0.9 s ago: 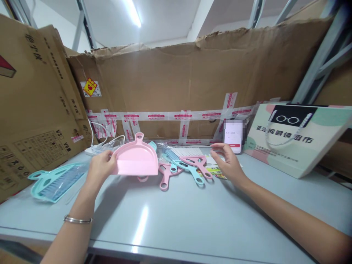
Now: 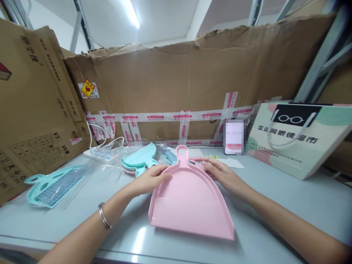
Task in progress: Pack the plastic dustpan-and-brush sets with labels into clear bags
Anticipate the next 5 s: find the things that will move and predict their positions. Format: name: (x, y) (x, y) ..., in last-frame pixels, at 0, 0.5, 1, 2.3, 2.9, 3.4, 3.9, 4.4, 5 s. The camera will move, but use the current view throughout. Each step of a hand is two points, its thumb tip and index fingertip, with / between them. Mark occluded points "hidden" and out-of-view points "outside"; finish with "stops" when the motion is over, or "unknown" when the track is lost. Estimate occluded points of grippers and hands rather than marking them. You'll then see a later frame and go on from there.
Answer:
pink dustpan: (190, 198) (178, 172) (173, 166) (182, 181) (184, 184) (184, 186) (183, 187) (183, 183) (180, 173)
pink brush with white bristles: hidden hidden (237, 147) (177, 175) (179, 177) (180, 178) (180, 178) (180, 177) (177, 166)
left hand: (172, 175)/(176, 176) (157, 158)/(161, 157) (150, 154)/(155, 151) (166, 166)/(169, 159) (171, 157)/(175, 157) (181, 154)/(182, 157) (182, 155)/(179, 157) (179, 154)/(179, 154) (172, 156)/(170, 163)

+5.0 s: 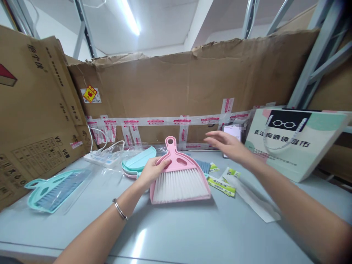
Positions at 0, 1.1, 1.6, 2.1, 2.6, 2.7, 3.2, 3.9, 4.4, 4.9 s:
pink dustpan: (179, 177) (180, 172) (183, 171) (183, 169) (184, 170) (185, 170) (181, 163) (199, 154) (194, 160) (190, 176)
pink brush with white bristles: (177, 170) (178, 166) (180, 165) (180, 163) (182, 165) (183, 164) (177, 157) (195, 150) (189, 155) (186, 170)
green printed label with white back: (252, 198) (199, 177) (212, 234) (188, 176) (187, 180) (188, 180) (188, 168) (205, 158) (200, 164) (197, 175)
clear plastic bag: (108, 166) (108, 166) (108, 166) (108, 166) (108, 166) (108, 166) (108, 166) (106, 163) (122, 140) (160, 147)
left hand: (172, 160)/(171, 167) (174, 161)/(175, 163) (173, 159)/(176, 161) (171, 157)/(177, 157) (180, 170)/(180, 164) (181, 174)/(180, 165) (178, 164)/(172, 155) (112, 160)/(107, 159) (113, 139)/(114, 133) (156, 152)/(154, 150)
right hand: (205, 145)/(204, 141) (209, 178)/(194, 177) (215, 205)/(202, 199) (194, 170)/(198, 172) (194, 171)/(194, 169) (193, 172)/(194, 169) (194, 163)/(192, 158) (205, 161)/(206, 152) (204, 163)/(200, 155) (199, 171)/(194, 169)

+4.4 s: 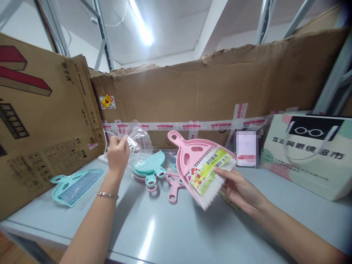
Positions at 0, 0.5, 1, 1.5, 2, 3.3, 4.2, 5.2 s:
pink dustpan: (202, 166) (199, 182) (197, 180) (195, 178) (196, 180) (200, 166) (197, 159) (198, 154)
pink brush with white bristles: (198, 161) (195, 176) (193, 171) (191, 169) (192, 171) (196, 160) (194, 154) (196, 150)
green printed label with white back: (210, 171) (206, 180) (203, 179) (204, 180) (202, 184) (205, 170) (199, 164) (202, 161)
clear plastic bag: (134, 143) (168, 151) (183, 152) (188, 158) (189, 161) (198, 160) (197, 161) (198, 156)
left hand: (125, 142)/(126, 137) (164, 156)/(163, 154) (186, 168)/(188, 163) (194, 179)/(198, 175) (190, 174)/(194, 172) (197, 180)/(193, 171) (188, 175)/(186, 166) (181, 167)/(183, 166)
right hand: (213, 170)/(210, 162) (208, 178)/(203, 175) (205, 177)/(201, 174) (203, 181)/(200, 174) (201, 183)/(197, 175) (209, 171)/(209, 167) (211, 171)/(212, 169) (215, 166)/(215, 162)

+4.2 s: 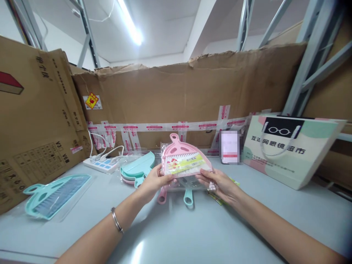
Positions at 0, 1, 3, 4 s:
pink dustpan: (184, 160) (185, 156) (268, 194) (261, 192)
pink brush with white bristles: (181, 155) (183, 151) (263, 188) (254, 187)
green printed label with white back: (186, 165) (189, 162) (282, 208) (274, 202)
clear plastic bag: (185, 162) (185, 157) (270, 196) (263, 194)
left hand: (177, 177)/(175, 168) (170, 168)/(172, 167) (157, 167)/(164, 162) (156, 166)/(144, 159)
right hand: (198, 171)/(199, 168) (201, 166)/(202, 161) (292, 192)/(293, 190) (173, 190)/(172, 161)

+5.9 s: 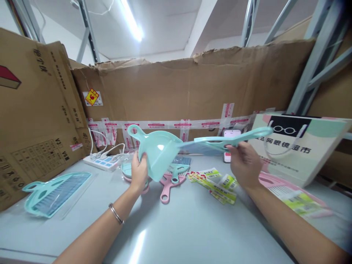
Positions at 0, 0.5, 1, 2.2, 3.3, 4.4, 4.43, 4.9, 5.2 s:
teal dustpan: (158, 152) (180, 183) (189, 187) (198, 199) (173, 167) (182, 180) (183, 178) (185, 169) (203, 154)
teal brush with blue bristles: (215, 144) (189, 175) (187, 178) (196, 190) (170, 161) (181, 171) (180, 170) (182, 162) (200, 147)
green printed label: (203, 176) hidden hidden hidden (206, 177) (187, 183) (188, 180) (193, 169) (210, 154)
left hand: (146, 153)/(146, 149) (169, 161)/(175, 160) (176, 166)/(180, 165) (186, 178)/(190, 173) (158, 156)/(160, 156) (179, 175)/(173, 164) (178, 173)/(172, 163) (170, 161)/(168, 157) (150, 167)/(149, 159)
right hand: (227, 146)/(224, 146) (197, 162)/(194, 158) (195, 165)/(190, 161) (190, 169)/(187, 172) (214, 185)/(216, 180) (191, 173)/(196, 165) (192, 169)/(199, 157) (193, 167)/(192, 162) (207, 155)/(207, 147)

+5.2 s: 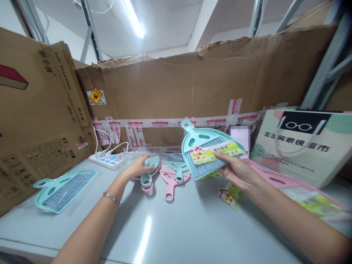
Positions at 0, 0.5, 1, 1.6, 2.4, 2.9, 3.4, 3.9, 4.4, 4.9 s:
teal dustpan: (209, 152) (221, 156) (218, 160) (206, 183) (203, 171) (206, 164) (193, 171) (190, 172) (192, 163) (197, 155)
teal brush with blue bristles: (206, 145) (216, 149) (213, 154) (200, 176) (199, 163) (202, 157) (191, 164) (189, 166) (190, 157) (196, 150)
green printed label: (217, 153) (229, 157) (225, 160) (215, 179) (211, 171) (214, 168) (199, 174) (191, 169) (194, 164) (201, 158)
clear plastic bag: (139, 157) (144, 155) (155, 163) (156, 160) (189, 147) (198, 145) (191, 155) (191, 162) (195, 161) (201, 156)
left hand: (155, 165)/(153, 157) (154, 161)/(155, 163) (134, 150)/(139, 147) (156, 167)/(157, 166) (181, 170)/(185, 174) (172, 158)/(161, 148) (187, 175)/(182, 164) (179, 170)/(176, 168) (185, 176)/(182, 166) (173, 178)/(180, 154)
right hand: (213, 153)/(213, 145) (225, 158)/(226, 149) (222, 161)/(222, 153) (211, 175)/(208, 171) (207, 172)/(206, 164) (212, 167)/(214, 157) (210, 169)/(216, 167) (209, 174)/(205, 169) (205, 173)/(208, 174) (211, 167)/(216, 170)

